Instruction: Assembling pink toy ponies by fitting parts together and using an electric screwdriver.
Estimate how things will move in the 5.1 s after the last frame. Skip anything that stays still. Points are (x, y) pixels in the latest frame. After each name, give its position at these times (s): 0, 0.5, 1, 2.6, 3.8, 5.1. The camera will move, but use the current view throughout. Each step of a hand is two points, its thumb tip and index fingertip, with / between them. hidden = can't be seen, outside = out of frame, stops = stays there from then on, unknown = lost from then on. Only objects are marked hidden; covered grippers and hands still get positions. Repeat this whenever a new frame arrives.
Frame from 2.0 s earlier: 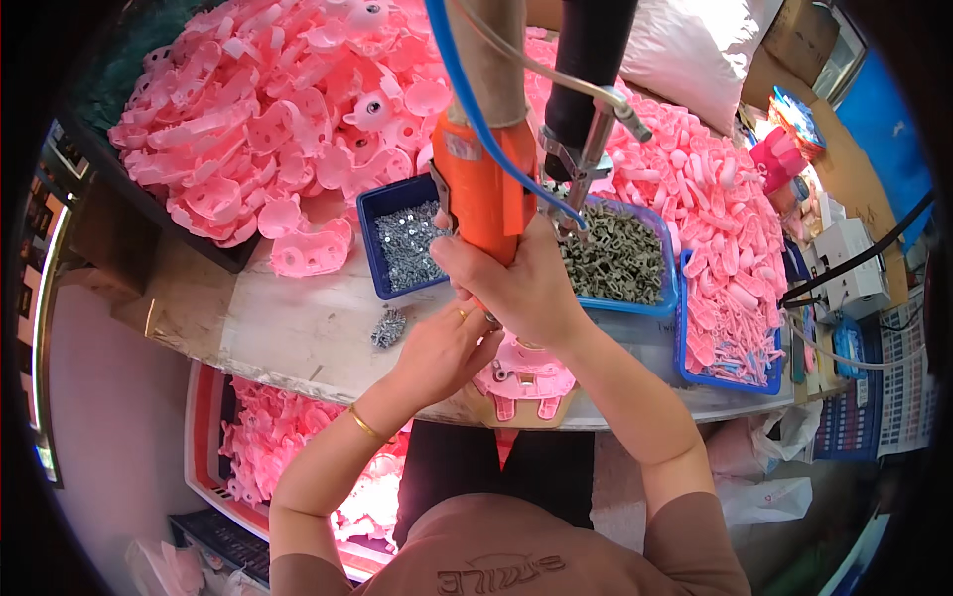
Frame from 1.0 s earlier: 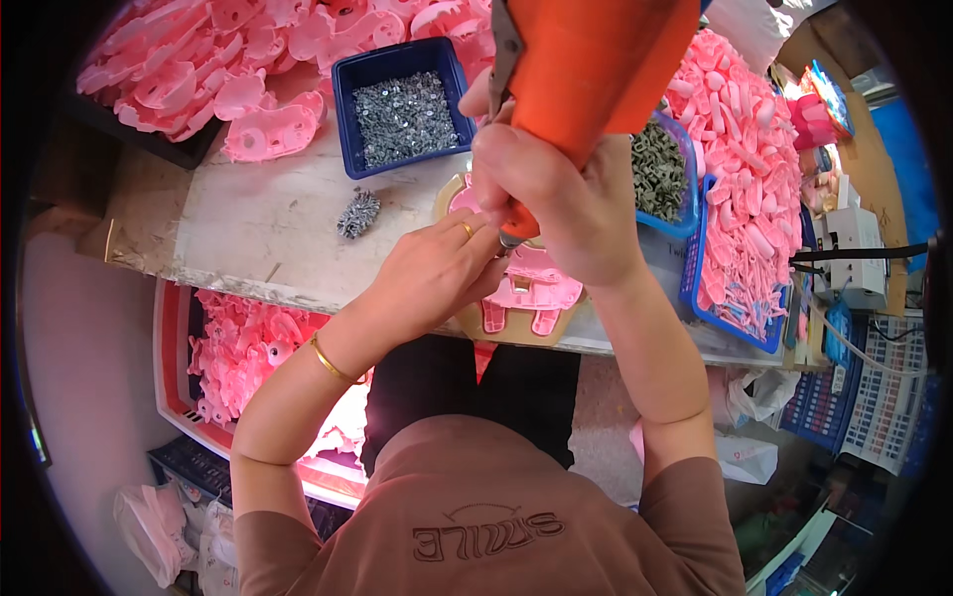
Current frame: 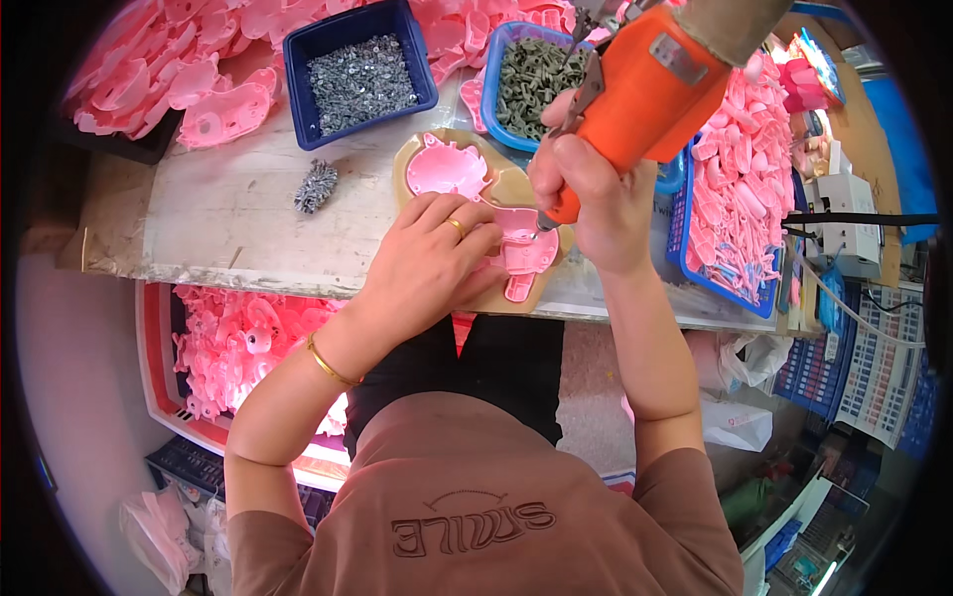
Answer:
orange electric screwdriver: (643, 97) (634, 106) (653, 88) hidden outside outside
black and metal dispenser tool with blue hose: (593, 22) hidden hidden outside outside outside
pink pony body shell: (499, 231) (499, 233) (498, 233) (482, 219) (490, 227) hidden
left hand: (494, 268)/(491, 237) (497, 265)/(492, 234) (498, 267)/(492, 234) (478, 285)/(487, 243) (447, 288)/(452, 270) (497, 279)/(519, 246)
right hand: (559, 138)/(543, 111) (532, 152)/(531, 138) (546, 138)/(535, 107) unknown

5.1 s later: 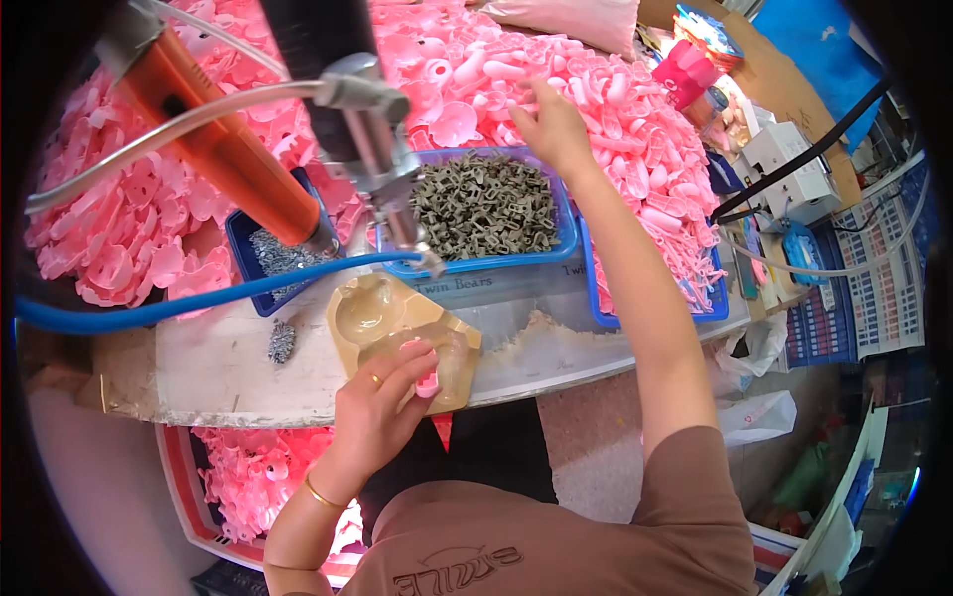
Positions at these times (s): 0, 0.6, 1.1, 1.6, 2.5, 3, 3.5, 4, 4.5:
pink pony leg piece: (426, 372) (421, 384) (316, 436) (239, 575) (262, 465) (402, 429) (431, 367) (447, 383) (446, 387)
pink pony leg piece: hidden (532, 123) (341, 389) hidden hidden hidden hidden hidden hidden
pink pony leg piece: hidden hidden hidden hidden hidden hidden (514, 201) (442, 343) (403, 381)
left hand: (429, 386)/(432, 358) (429, 410)/(434, 381) (341, 434)/(333, 400) (237, 584)/(235, 571) (267, 462)/(267, 449) (411, 445)/(407, 418) (436, 400)/(444, 372) (449, 424)/(454, 398) (311, 377)/(307, 352)
right hand: (511, 104)/(517, 91) (528, 124)/(529, 108) (360, 395)/(342, 363) (389, 345)/(378, 338) (446, 305)/(439, 300) (589, 100)/(601, 94) (542, 195)/(539, 186) (442, 335)/(444, 316) (416, 360)/(409, 340)

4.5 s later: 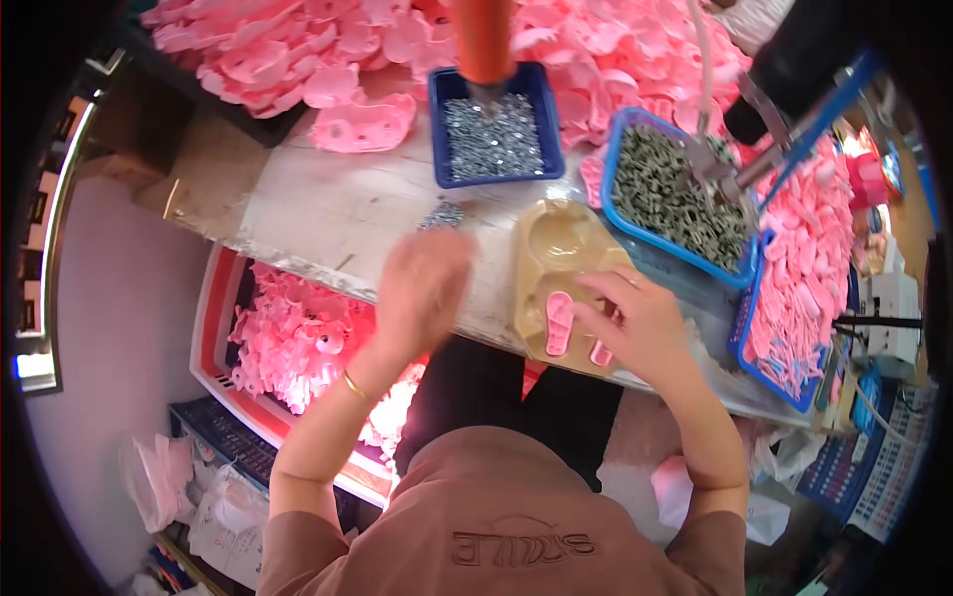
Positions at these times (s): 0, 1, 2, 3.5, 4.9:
pink pony body shell: (362, 125) (532, 300) (585, 290) (573, 275) (573, 275)
small gray-green plastic connector: hidden hidden hidden (649, 323) (622, 336)
thin pink rod with ring end: hidden hidden hidden (783, 321) (603, 331)
left hand: (455, 272)/(472, 244) (486, 344)/(513, 332) (579, 328)/(588, 263) (584, 288)/(588, 292) (594, 306)/(593, 313)
right hand: (583, 309)/(584, 286) (611, 313)/(611, 302) (612, 337)/(630, 288) (784, 319)/(790, 319) (620, 339)/(631, 330)

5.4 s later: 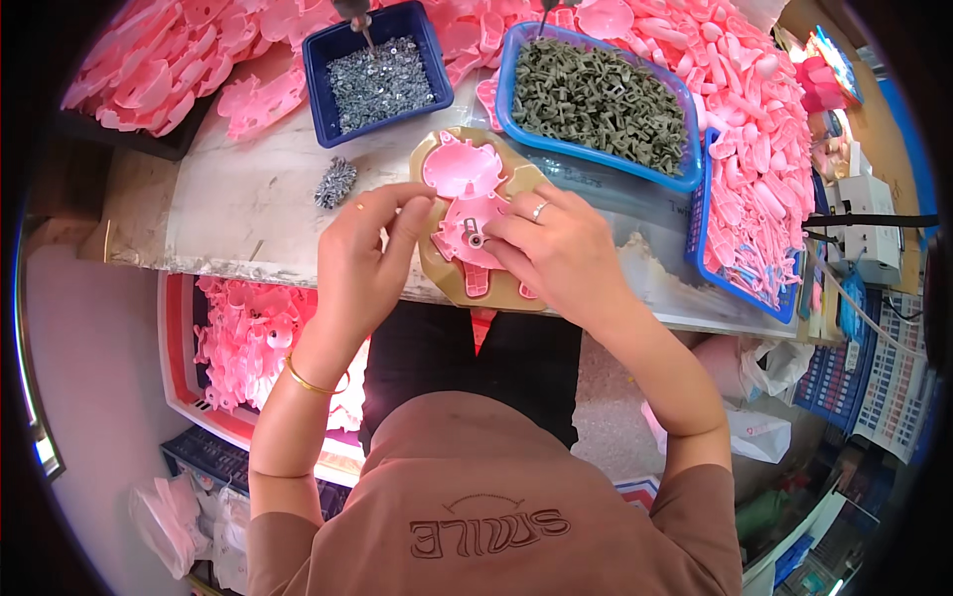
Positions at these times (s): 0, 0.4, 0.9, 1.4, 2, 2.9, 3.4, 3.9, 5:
orange electric screwdriver: (353, 9) (353, 9) (353, 9) (353, 9) (366, 20) outside (626, 33) (655, 87) (299, 27)
black and metal dispenser tool with blue hose: (554, 6) (554, 6) (554, 6) (554, 6) (554, 6) hidden hidden hidden outside
pink pony body shell: (474, 213) (467, 206) (492, 217) (485, 211) (449, 215) (449, 215) (487, 229) (506, 225) (485, 215)
left hand: (420, 204)/(426, 198) (469, 278)/(469, 247) (469, 283)/(473, 246) (466, 272)/(469, 239) (373, 118)/(363, 104) (499, 216)/(487, 201) (511, 251)/(500, 226) (525, 278)/(527, 241) (485, 285)/(494, 243)
right hand: (498, 248)/(498, 228) (495, 246)/(491, 231) (528, 244)/(541, 238) (477, 199)/(488, 155) outside (447, 59)/(430, 16) (462, 130)/(453, 60) (560, 143)/(551, 107) unknown

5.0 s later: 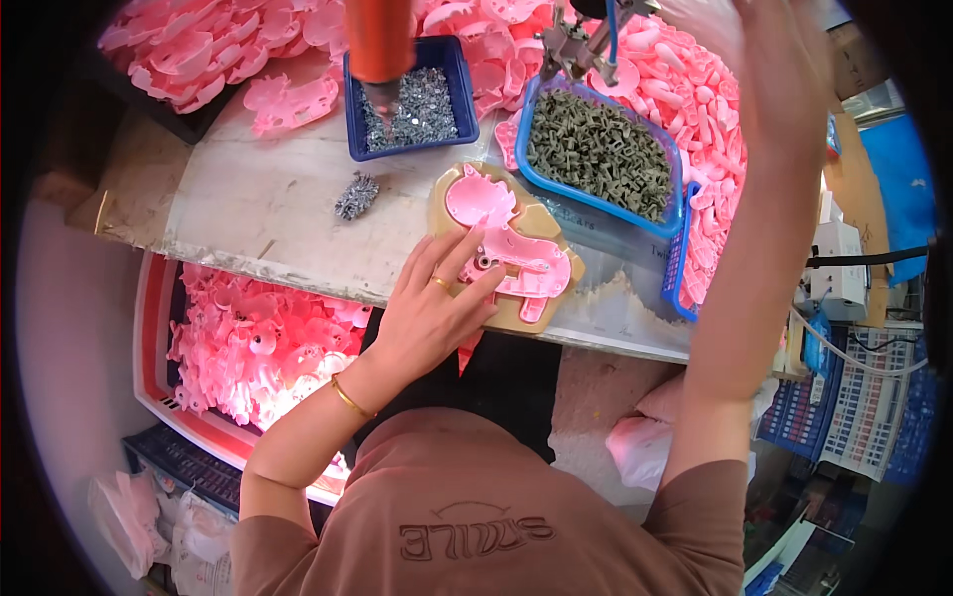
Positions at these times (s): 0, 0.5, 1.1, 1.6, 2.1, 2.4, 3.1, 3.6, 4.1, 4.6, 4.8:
black and metal dispenser tool with blue hose: (588, 30) (626, 112) (630, 126) (673, 70) (661, 45) stops
pink pony body shell: (506, 243) (507, 249) (510, 255) (394, 352) hidden hidden hidden hidden hidden hidden hidden
pink pony body shell: (292, 101) (292, 101) (292, 101) (292, 101) (292, 101) (292, 101) (292, 101) (292, 101) (292, 101) (282, 163) (357, 221)
pink pony leg piece: hidden hidden hidden hidden (697, 202) (687, 218) (535, 300) (544, 281) (539, 306) stops
pink pony leg piece: hidden hidden hidden hidden hidden hidden (713, 267) (602, 261) (487, 286) stops
left hand: (486, 309)/(502, 270) (494, 304)/(509, 265) (492, 300)/(512, 264) (330, 382)/(327, 374) (301, 366)/(303, 314) (478, 338)/(505, 272) (506, 323)/(537, 294) (516, 337)/(539, 318) (349, 193)/(353, 165) (281, 218)/(285, 199) (345, 278)/(357, 264)

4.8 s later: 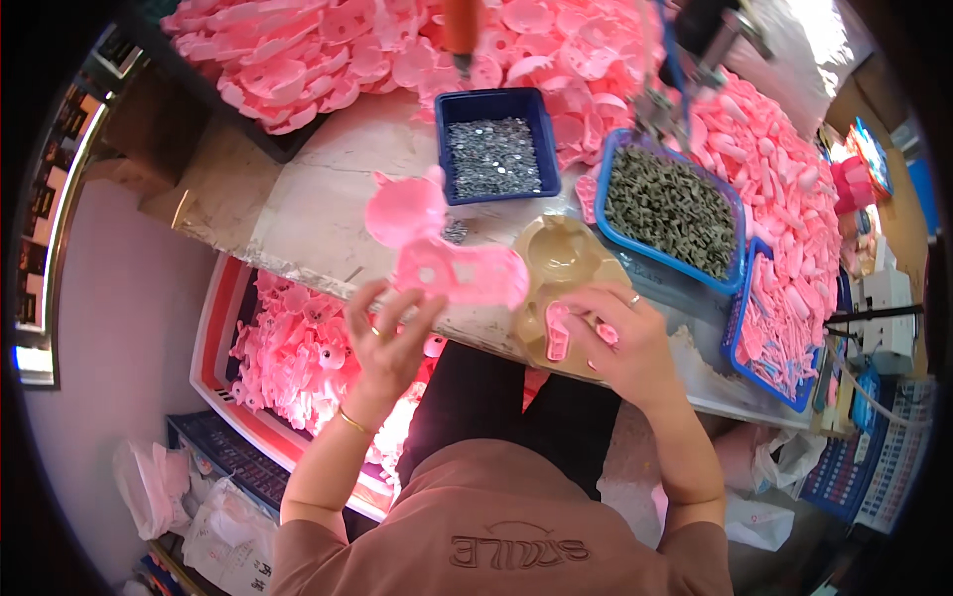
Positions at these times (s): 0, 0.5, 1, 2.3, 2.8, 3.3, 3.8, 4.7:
pink pony body shell: (439, 261) (577, 297) (576, 298) (590, 299) (576, 285) stops
small gray-green plastic connector: hidden hidden hidden (671, 260) (582, 320) (591, 326) (599, 321) (603, 335)
thin light blue rod with ring end: hidden hidden hidden hidden hidden (798, 333) (649, 324) (612, 344)
left hand: (423, 312)/(437, 300) (544, 345)/(564, 310) (549, 348)/(568, 281) (593, 337)/(609, 273) (586, 335)/(596, 315) (582, 317)/(588, 310) (600, 302)/(600, 308) (603, 314)/(601, 325)
right hand: (571, 326)/(573, 304) (596, 338)/(607, 278) (606, 346)/(614, 291) (686, 247)/(681, 248) (778, 356)/(784, 349) (808, 329)/(808, 320) (655, 330)/(663, 304) (615, 356)/(621, 311)

